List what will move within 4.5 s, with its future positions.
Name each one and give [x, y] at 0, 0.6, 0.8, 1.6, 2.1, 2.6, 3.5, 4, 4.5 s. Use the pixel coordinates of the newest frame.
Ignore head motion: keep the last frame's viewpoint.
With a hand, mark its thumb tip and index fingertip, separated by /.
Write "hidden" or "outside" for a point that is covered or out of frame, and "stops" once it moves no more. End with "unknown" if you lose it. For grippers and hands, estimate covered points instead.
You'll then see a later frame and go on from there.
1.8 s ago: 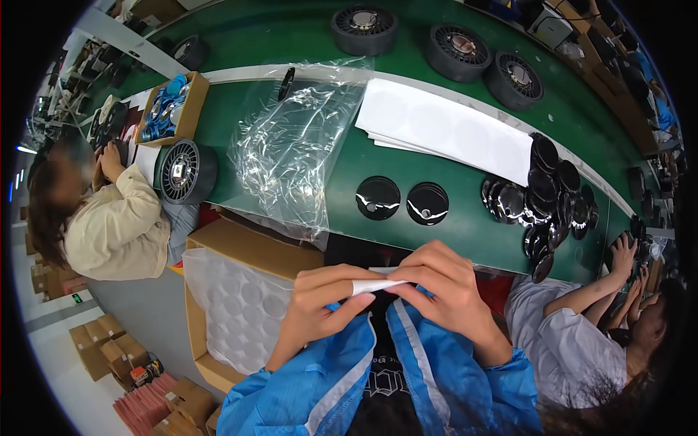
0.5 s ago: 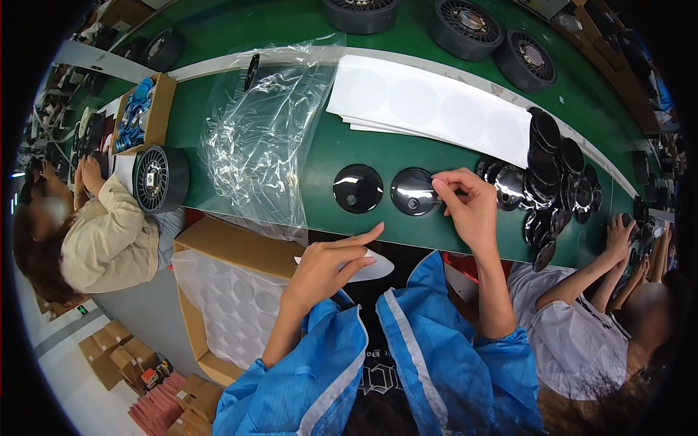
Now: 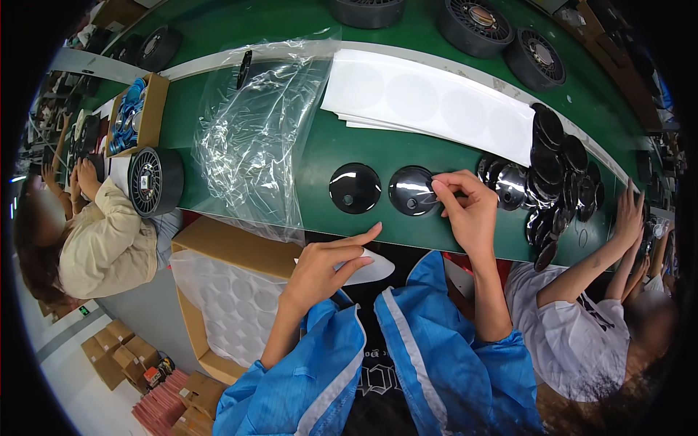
small white sticker backing sheet: [365, 266] [372, 269] [382, 260] [356, 268] [354, 270] [355, 271] [346, 281] [346, 265] hidden
glossy black disc: [413, 191] [413, 191] [413, 191] [413, 191] [413, 191] [413, 191] [413, 194] [365, 184] [506, 190]
glossy black disc: [354, 189] [354, 189] [354, 189] [354, 189] [354, 189] [354, 189] [354, 189] [357, 187] [502, 192]
clear round sticker: [412, 189] [413, 190] [413, 190] [413, 190] hidden hidden [411, 194] [364, 184] [506, 191]
left hand: [367, 261]/[363, 254] [367, 258]/[369, 252] [363, 272]/[363, 260] [351, 268]/[359, 264] [346, 259]/[340, 255] [351, 262]/[337, 263] [330, 262]/[339, 259] [323, 248]/[330, 248] [217, 191]/[215, 187]
right hand: [434, 184]/[433, 179] [396, 272]/[399, 238] [400, 267]/[412, 230] [375, 275]/[373, 266] [385, 194]/[385, 190] [383, 182]/[385, 179] [413, 208]/[414, 172] [356, 205]/[357, 159] [485, 206]/[513, 165]

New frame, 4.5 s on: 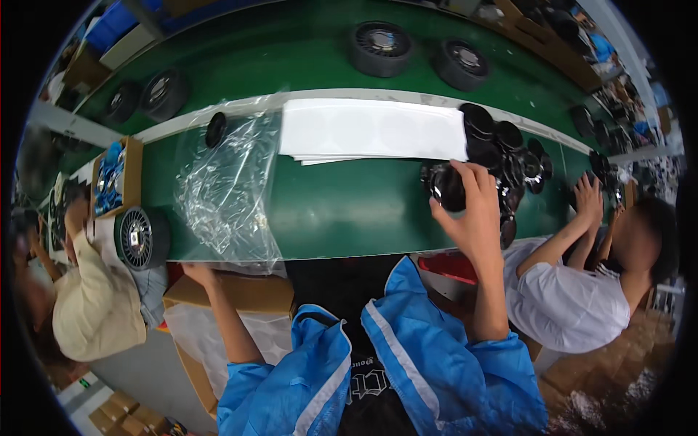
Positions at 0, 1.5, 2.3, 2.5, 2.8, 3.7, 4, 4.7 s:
glossy black disc: [216, 130] [225, 137] [350, 206] [352, 214] [348, 214] stops
clear plastic sheet: [229, 187] [226, 187] [221, 192] [221, 192] [221, 192] [226, 228] [274, 304] [448, 249]
left hand: [200, 245]/[197, 242] [284, 195]/[263, 177] [251, 198]/[229, 178] [217, 215]/[204, 195] [251, 259]/[239, 241] [211, 304]/[228, 271] [256, 309]/[249, 276] [304, 287]/[303, 276]
right hand: [435, 205]/[449, 164] [232, 145]/[226, 133] [362, 193]/[364, 181] [350, 218]/[347, 186] [356, 237]/[339, 193] [260, 299]/[255, 291] [316, 359]/[300, 347] [449, 245]/[457, 230]

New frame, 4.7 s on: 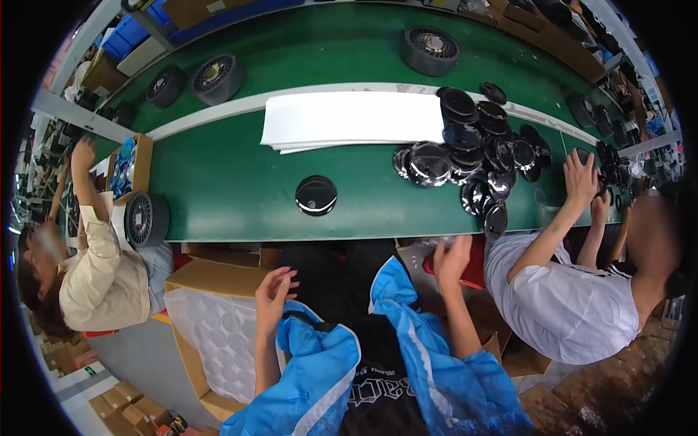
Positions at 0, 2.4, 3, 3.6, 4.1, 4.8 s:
white foam sheet: [218, 340] [258, 316] [242, 264] [211, 256] stops
plastic sheet of black discs: hidden [207, 348] [207, 348] [213, 350] [196, 371] [160, 407]
left hand: [287, 278]/[288, 268] [273, 328]/[260, 316] [262, 315]/[248, 308] [274, 303]/[265, 293] [226, 342]/[214, 342] [158, 409]/[147, 392]
right hand: [443, 243]/[451, 227] [290, 292]/[278, 271] [261, 243]/[265, 231] [266, 260]/[259, 251] [271, 362]/[267, 348] [205, 385]/[191, 391]

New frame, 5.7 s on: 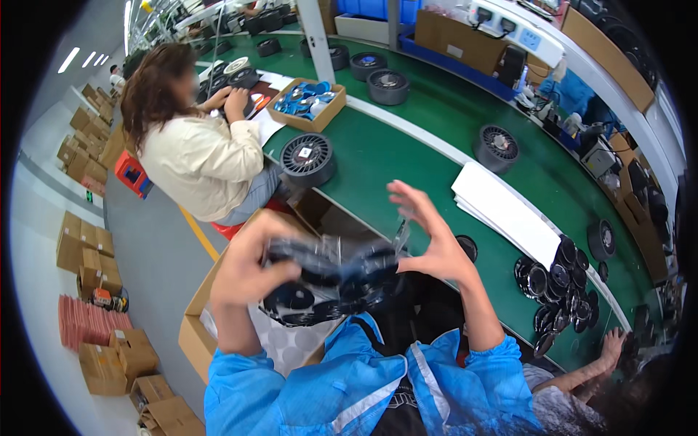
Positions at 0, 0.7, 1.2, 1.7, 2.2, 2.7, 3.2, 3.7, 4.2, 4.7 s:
plastic sheet of black discs: [327, 281] [385, 189] [388, 189] [381, 190] [388, 179] [397, 178] stops
glossy black disc: hidden [359, 260] [370, 248] [370, 248] [372, 248] [378, 248] [381, 261] [486, 281] [487, 274] [488, 273]
left hand: [298, 266]/[291, 242] [387, 117]/[380, 111] [393, 119]/[387, 104] [306, 206]/[300, 201] [351, 247]/[357, 244] [357, 253]/[351, 239] [352, 254]/[346, 239] [308, 244]/[296, 231] [408, 224]/[410, 198] [445, 276]/[462, 245]
right hand: [387, 242]/[396, 206] [431, 148]/[438, 140] [389, 186]/[397, 152] [390, 183]/[402, 151] [367, 263]/[373, 250] [374, 261]/[382, 250] [381, 244]/[387, 239] [501, 276]/[506, 275] [489, 260]/[510, 241] [491, 227]/[495, 224]

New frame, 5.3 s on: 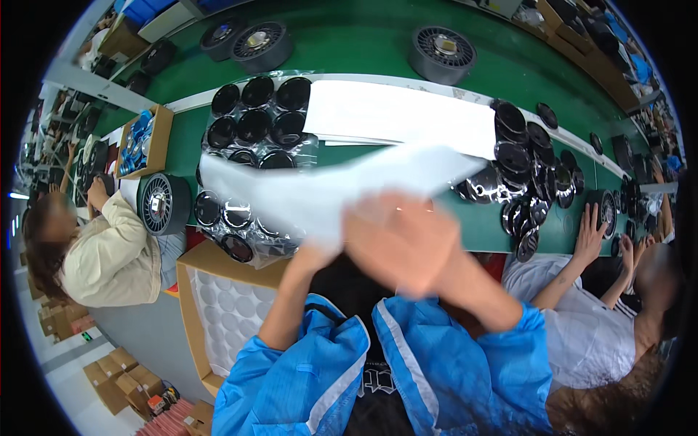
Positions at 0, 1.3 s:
long white sticker sheet: [333, 191] [364, 278]
left hand: [356, 222]/[353, 200] [376, 256]/[378, 260]
right hand: [366, 251]/[357, 229] [400, 271]/[392, 264]

